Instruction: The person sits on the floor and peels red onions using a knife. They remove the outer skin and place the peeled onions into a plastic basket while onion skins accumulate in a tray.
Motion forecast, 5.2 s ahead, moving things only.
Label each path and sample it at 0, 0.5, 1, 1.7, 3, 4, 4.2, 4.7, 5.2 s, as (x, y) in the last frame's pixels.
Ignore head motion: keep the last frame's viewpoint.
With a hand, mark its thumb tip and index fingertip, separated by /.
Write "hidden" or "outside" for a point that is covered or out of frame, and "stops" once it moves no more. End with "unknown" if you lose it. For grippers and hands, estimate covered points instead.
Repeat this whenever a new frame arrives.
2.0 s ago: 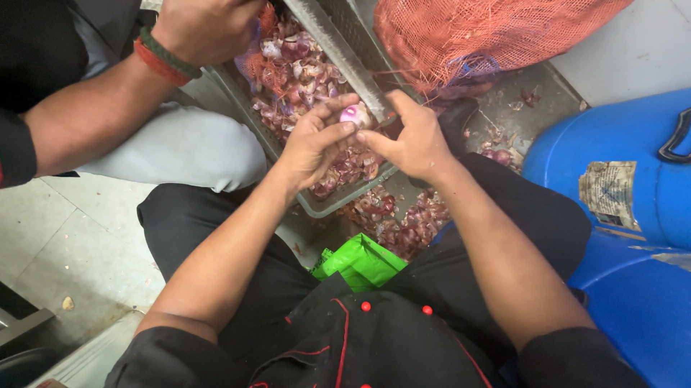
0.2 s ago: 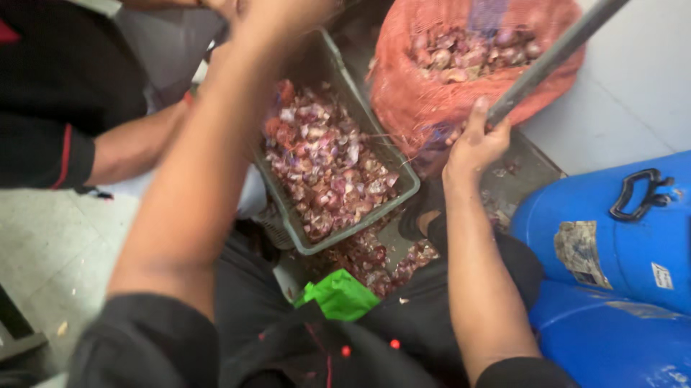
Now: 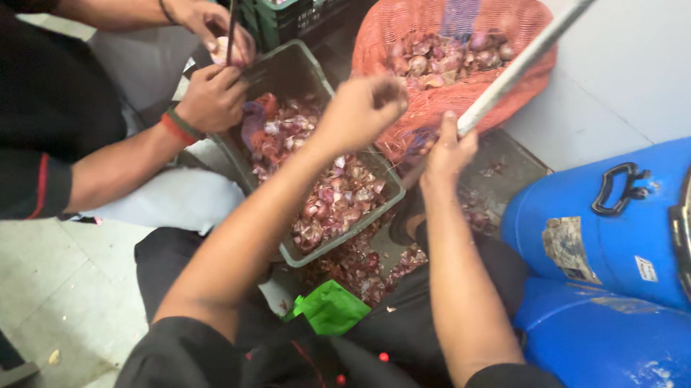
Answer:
long knife with brown handle: (499, 88) (504, 89) (505, 88) (433, 92) (356, 165) (289, 167) (284, 166) (283, 178) (291, 175)
red onion: hidden hidden hidden (309, 206) (297, 208) (287, 202) (299, 214) (313, 222) (312, 211)
left hand: (401, 102)/(401, 94) (416, 70)/(408, 65) (390, 58)/(377, 43) (315, 206)/(323, 191) (291, 214)/(304, 184) (283, 207)/(298, 184) (296, 215)/(310, 195) (317, 224)/(327, 199) (300, 217)/(316, 195)
right hand: (456, 113)/(452, 122) (454, 111)/(452, 123) (456, 108)/(454, 120) (409, 129)/(408, 139) (348, 221)/(340, 220) (319, 228)/(331, 241) (316, 228)/(329, 236) (303, 243)/(339, 230) (308, 231)/(326, 230)

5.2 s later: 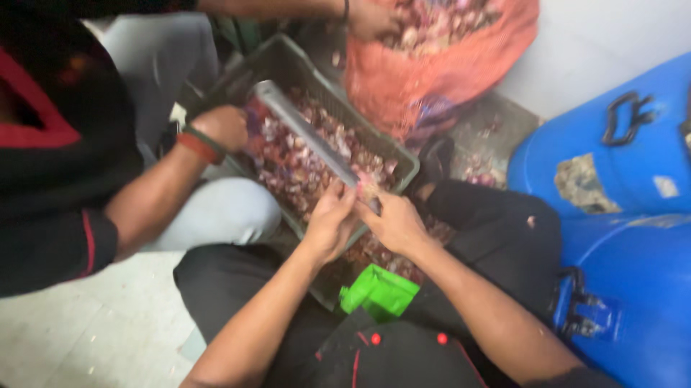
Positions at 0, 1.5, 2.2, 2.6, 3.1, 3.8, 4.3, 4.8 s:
long knife with brown handle: (328, 157) (348, 148) (320, 165) (298, 179) (357, 136) (284, 222) (345, 148) (336, 159)
red onion: (356, 186) (333, 195) (318, 188) (346, 193) (347, 172) (349, 178) (340, 177) (351, 191)
left hand: (349, 192)/(355, 172) (317, 167)/(347, 184) (306, 163)/(329, 172) (330, 171)/(353, 176) (331, 169)/(343, 151) (326, 166)/(344, 169) (321, 161)/(347, 164) (337, 167)/(356, 175)
right hand: (357, 206)/(369, 204) (374, 195)/(369, 208) (358, 210)/(365, 226) (340, 220)/(346, 222) (365, 198)/(385, 191) (345, 228)/(366, 223) (365, 197)/(383, 185) (360, 203)/(379, 191)

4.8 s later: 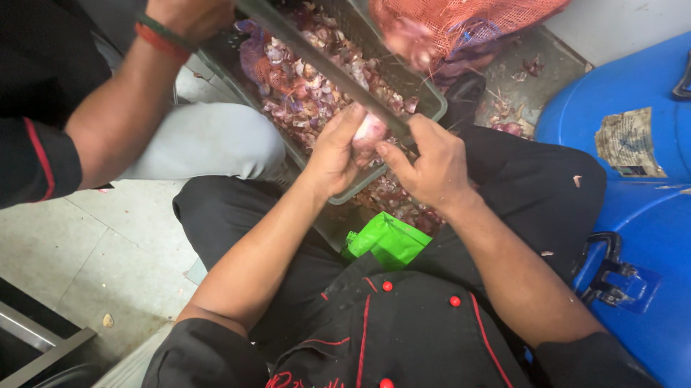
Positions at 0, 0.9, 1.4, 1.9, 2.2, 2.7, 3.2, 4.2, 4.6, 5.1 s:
long knife with brown handle: (354, 91) (303, 172) (304, 157) (303, 127) (282, 182) (312, 135) (316, 133) (290, 164) (318, 109) (327, 112)
left hand: (354, 101)/(376, 113) (352, 101)/(361, 110) (362, 110)/(364, 116) (361, 109)/(365, 117) (351, 100)/(361, 115) (341, 98)/(378, 108) (343, 99)/(380, 111) (339, 99)/(371, 112) (353, 102)/(365, 108) (351, 101)/(363, 104)
right hand: (378, 146)/(402, 134) (358, 174)/(388, 173) (371, 171)/(406, 168) (373, 153)/(402, 149) (361, 176)/(393, 173) (361, 156)/(395, 148) (360, 154)/(393, 148) (358, 171)/(384, 163) (369, 150)/(401, 136) (370, 151)/(406, 137)

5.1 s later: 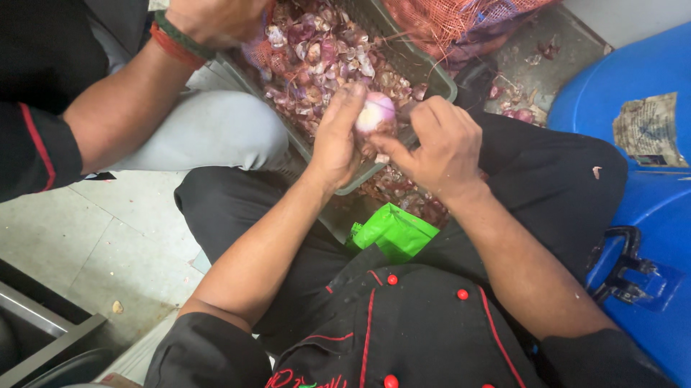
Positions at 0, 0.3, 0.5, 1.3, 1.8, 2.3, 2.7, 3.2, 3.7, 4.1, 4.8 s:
long knife with brown handle: (329, 99) (308, 126) (303, 152) (319, 131) (292, 147) (306, 126) (331, 123) (318, 36) outside outside (286, 135)
red onion: (375, 114) (368, 112) (366, 104) (365, 117) (363, 117) (361, 116) (354, 118) (356, 109) (346, 79) (340, 66) (357, 93)
left hand: (354, 87)/(367, 91) (353, 86)/(359, 88) (344, 87)/(360, 83) (337, 81)/(374, 96) (333, 81)/(370, 94) (328, 83)/(367, 95) (326, 96)/(351, 95) (349, 98)/(353, 97) (332, 75)/(345, 85) (326, 68)/(332, 49) (336, 81)/(351, 73)
right hand: (374, 140)/(412, 125) (374, 141)/(407, 139) (372, 157)/(403, 148) (366, 155)/(404, 144) (361, 154)/(395, 149) (360, 148)/(396, 145) (363, 155)/(396, 140) (357, 129)/(375, 102) (408, 109)/(419, 107) (416, 81)/(421, 64) (369, 109)/(388, 91)

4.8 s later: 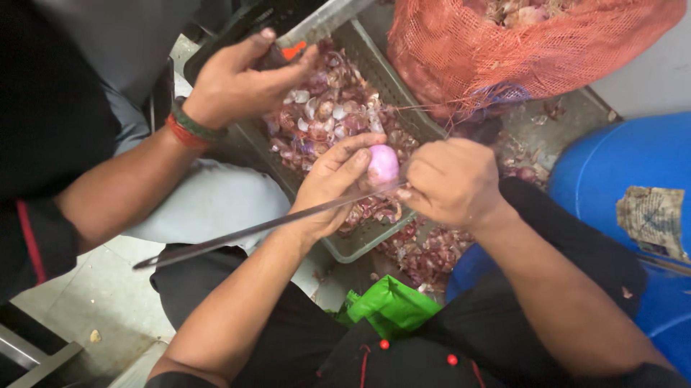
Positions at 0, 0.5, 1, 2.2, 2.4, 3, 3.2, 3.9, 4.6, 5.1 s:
long knife with brown handle: (297, 216) (301, 163) (318, 225) (293, 186) (315, 225) (309, 185) (311, 213) (360, 101) (386, 92) (304, 216)
red onion: (381, 166) (380, 164) (362, 144) (381, 164) (376, 165) (374, 165) (363, 161) (370, 142) (370, 153) (372, 169)
left hand: (360, 152)/(378, 140) (359, 154)/(378, 141) (339, 141)/(358, 126) (366, 155)/(387, 145) (356, 144)/(380, 151) (363, 147)/(378, 164) (345, 140)/(366, 154) (354, 147)/(371, 135) (354, 143)/(376, 123) (360, 151)/(382, 144)
right hand: (394, 195)/(418, 180) (387, 198)/(419, 175) (390, 210)/(405, 199) (383, 194)/(414, 183) (377, 216)/(404, 205) (386, 194)/(413, 183) (379, 212)/(405, 203) (416, 157)/(417, 161) (410, 166)/(418, 144) (391, 200)/(410, 188)

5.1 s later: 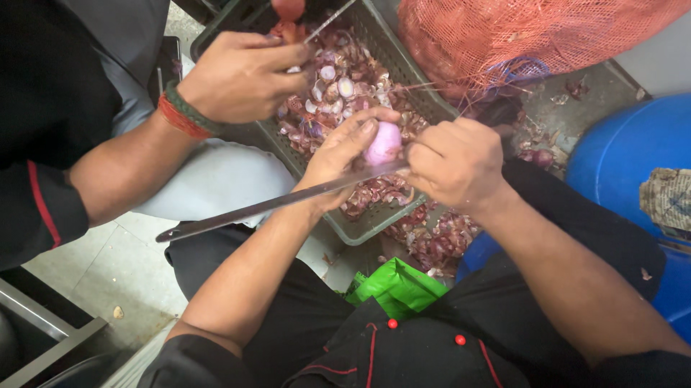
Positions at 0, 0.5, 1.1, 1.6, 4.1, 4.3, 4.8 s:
long knife with brown handle: (313, 192) (301, 181) (310, 135) (322, 182) outside outside outside
red onion: (381, 143) (379, 144) (379, 136) (370, 134) hidden hidden hidden
left hand: (369, 123)/(391, 117) (368, 123)/(390, 117) (361, 120)/(388, 109) (365, 123)/(385, 123) (449, 263)/(449, 236) (485, 228)/(489, 204) (511, 64)/(514, 47)
right hand: (401, 174)/(420, 160) (394, 174)/(417, 162) (385, 173)/(416, 150) (391, 167)/(420, 164) outside (662, 13)/(680, 10) outside

